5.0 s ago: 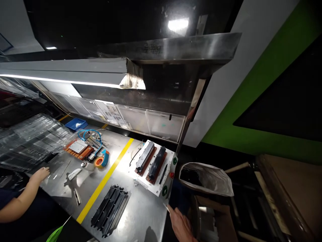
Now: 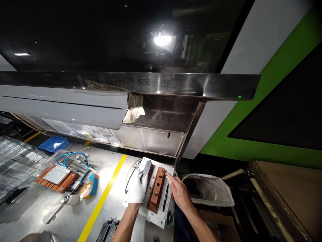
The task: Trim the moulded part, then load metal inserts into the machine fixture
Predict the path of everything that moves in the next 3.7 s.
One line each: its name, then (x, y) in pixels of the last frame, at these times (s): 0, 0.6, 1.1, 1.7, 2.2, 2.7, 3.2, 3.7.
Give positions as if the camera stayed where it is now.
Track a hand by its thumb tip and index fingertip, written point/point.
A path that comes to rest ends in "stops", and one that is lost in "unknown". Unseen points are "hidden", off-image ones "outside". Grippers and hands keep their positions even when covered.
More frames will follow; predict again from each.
metal utility knife: (168, 177) (164, 170) hidden hidden hidden (151, 176) hidden hidden
right hand: (172, 182)/(166, 173) (167, 174)/(163, 167) (153, 180)/(147, 174) (153, 178)/(147, 174) (153, 179)/(148, 172) (152, 177)/(149, 170) (155, 179)/(149, 172) (154, 179)/(147, 174)

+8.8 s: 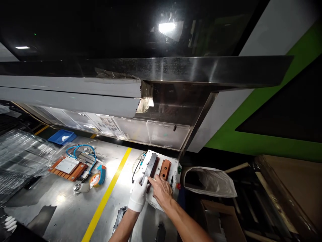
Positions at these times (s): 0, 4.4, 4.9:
black marker pen: (172, 182) (188, 177) (190, 178)
right hand: (156, 182)/(148, 178) (187, 173)/(184, 173) (189, 175)/(187, 176)

